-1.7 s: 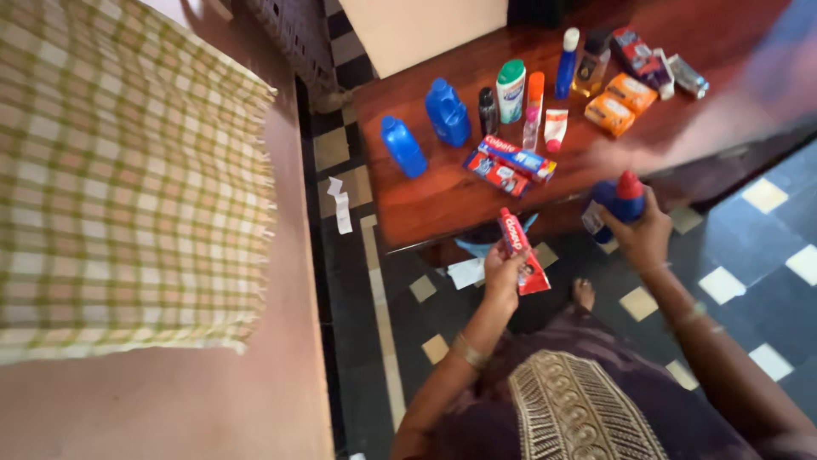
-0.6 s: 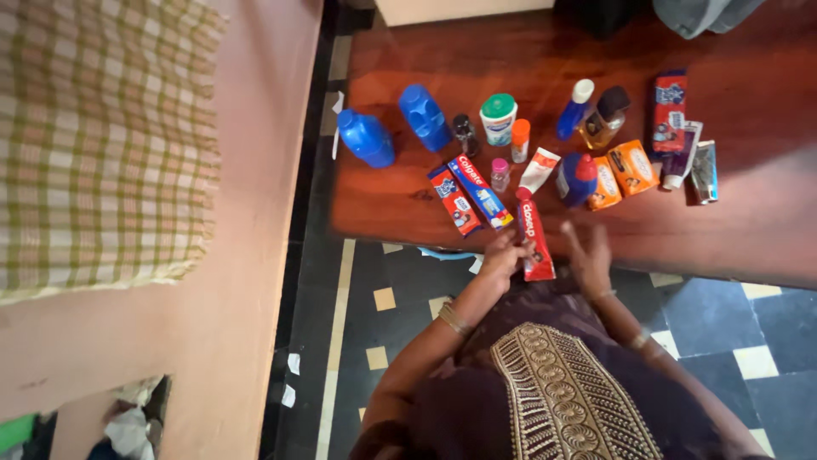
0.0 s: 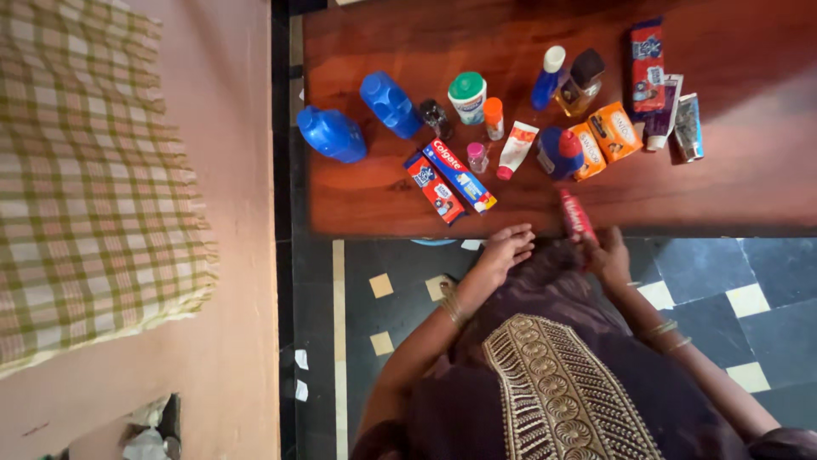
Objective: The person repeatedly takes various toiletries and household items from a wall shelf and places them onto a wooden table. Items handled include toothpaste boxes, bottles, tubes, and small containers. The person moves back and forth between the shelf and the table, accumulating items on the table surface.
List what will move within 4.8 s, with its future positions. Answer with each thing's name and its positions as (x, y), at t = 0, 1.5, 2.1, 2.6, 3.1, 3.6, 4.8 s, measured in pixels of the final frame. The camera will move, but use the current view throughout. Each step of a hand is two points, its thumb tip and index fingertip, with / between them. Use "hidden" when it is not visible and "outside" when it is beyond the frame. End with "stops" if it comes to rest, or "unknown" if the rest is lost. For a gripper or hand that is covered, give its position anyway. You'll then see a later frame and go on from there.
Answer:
left hand: (527, 235)/(529, 227) outside outside outside outside outside outside
right hand: (584, 234)/(590, 233) outside outside outside outside outside outside

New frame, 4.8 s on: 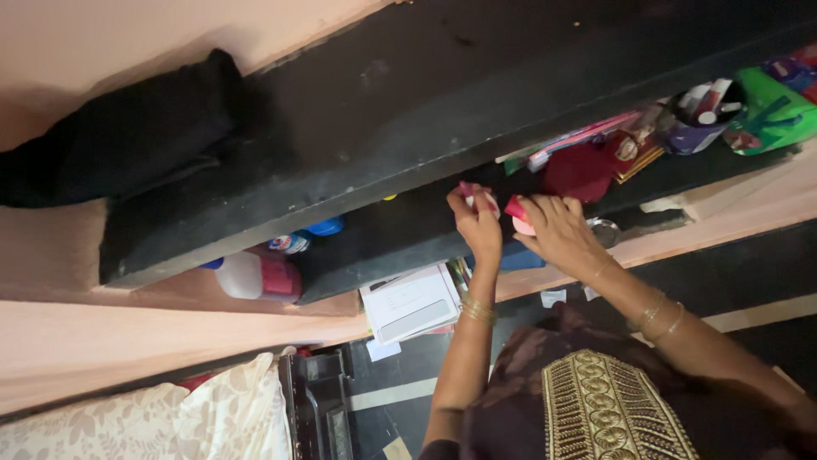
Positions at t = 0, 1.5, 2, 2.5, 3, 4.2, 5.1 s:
small white bottle with magenta cap: (475, 198) outside outside outside outside outside hidden
pink tube with red cap: (521, 212) outside outside outside outside outside hidden
round pink container: (525, 225) outside outside hidden hidden outside hidden
left hand: (476, 187)/(470, 185) outside outside outside outside outside outside
right hand: (519, 239)/(521, 196) outside outside outside outside outside outside

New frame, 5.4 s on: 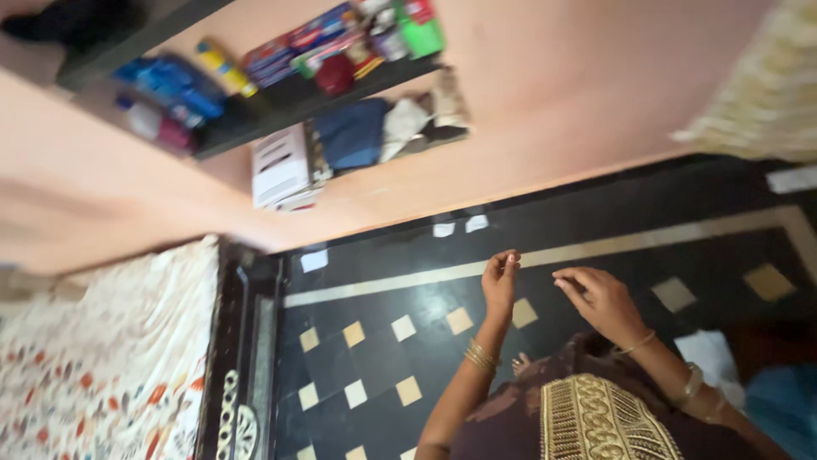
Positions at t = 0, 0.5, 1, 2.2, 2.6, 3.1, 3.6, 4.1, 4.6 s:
maroon hexagonal box: (334, 74) (334, 74) (334, 74) (329, 69) (329, 74) (336, 87) (402, 98) (556, 205) (715, 305)
small gold ornament in clear case: (363, 56) (363, 56) (363, 56) (381, 86) (384, 82) (403, 95) (474, 178) (573, 310) (660, 381)
left hand: (512, 258)/(513, 255) (388, 219)/(392, 216) (346, 168)/(351, 166) (316, 59)/(277, 41) (315, 71)/(283, 44) (329, 84)/(300, 59) (399, 110)/(383, 69) (543, 230)/(562, 175) (693, 333)/(734, 282)
right hand: (561, 285)/(559, 276) (413, 179)/(414, 174) (324, 73)/(319, 37) (326, 62)/(321, 29) (325, 55)/(323, 24) (338, 62)/(353, 29) (417, 137)/(446, 121) (524, 263)/(567, 274) (639, 329)/(690, 357)

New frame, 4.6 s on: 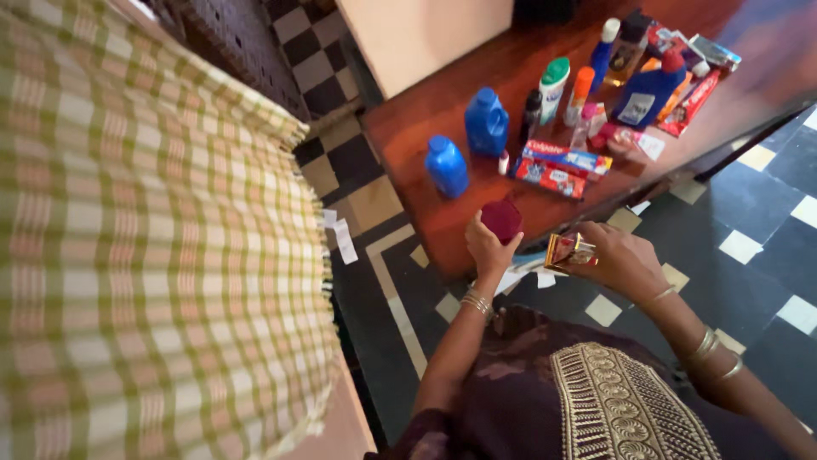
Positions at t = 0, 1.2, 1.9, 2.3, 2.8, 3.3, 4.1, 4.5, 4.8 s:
maroon hexagonal box: (500, 220) (497, 194) stops
small gold ornament in clear case: (569, 252) (518, 106) hidden hidden hidden hidden hidden hidden hidden
left hand: (521, 233)/(479, 210) (495, 214)/(470, 209) (454, 298)/(439, 307) outside unknown
right hand: (562, 266)/(574, 233) (514, 104)/(518, 87) unknown

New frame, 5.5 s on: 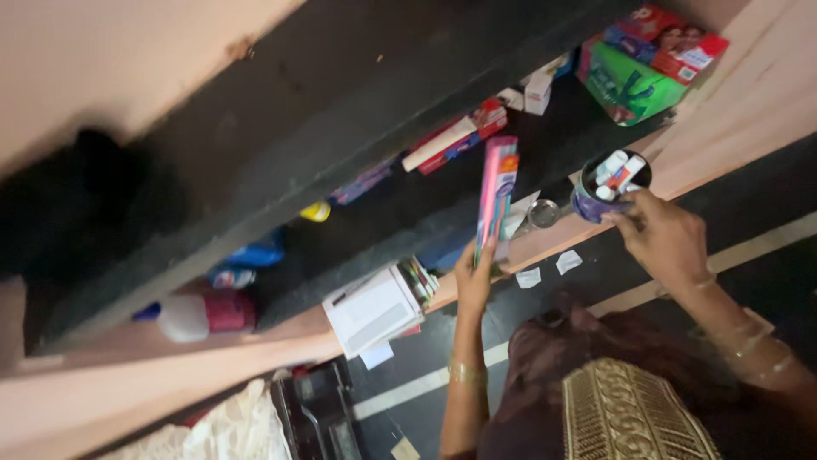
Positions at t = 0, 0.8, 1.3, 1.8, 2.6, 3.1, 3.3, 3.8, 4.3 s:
purple cup of small tubes: (610, 185) outside outside outside hidden hidden hidden hidden hidden
pack of toothbrushes: (495, 198) (726, 281) outside outside outside hidden hidden hidden hidden
left hand: (490, 239)/(492, 230) (733, 321)/(736, 318) outside outside outside outside unknown
right hand: (608, 215)/(626, 200) outside outside outside unknown

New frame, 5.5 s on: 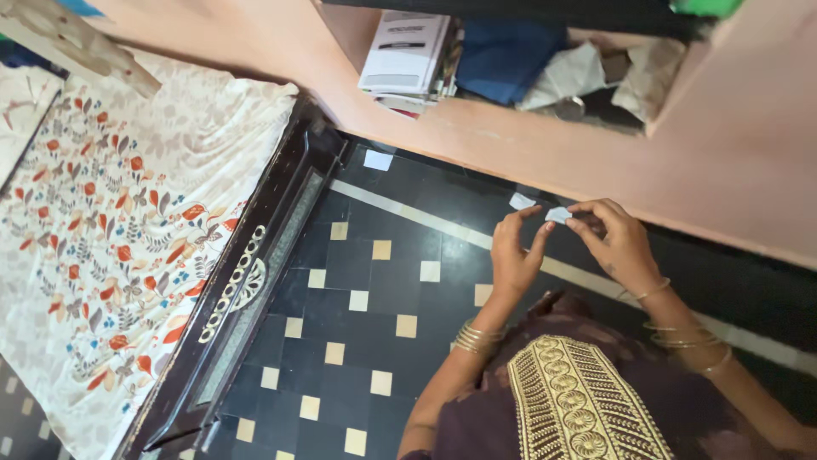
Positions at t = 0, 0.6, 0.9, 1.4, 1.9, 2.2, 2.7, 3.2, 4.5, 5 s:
left hand: (551, 225)/(537, 211) (491, 97)/(488, 87) (477, 30)/(474, 22) (470, 12)/(470, 7) (473, 4)/outside (484, 1)/outside outside outside outside outside
right hand: (570, 225)/(573, 212) (496, 89)/(503, 79) outside outside outside outside outside outside outside outside

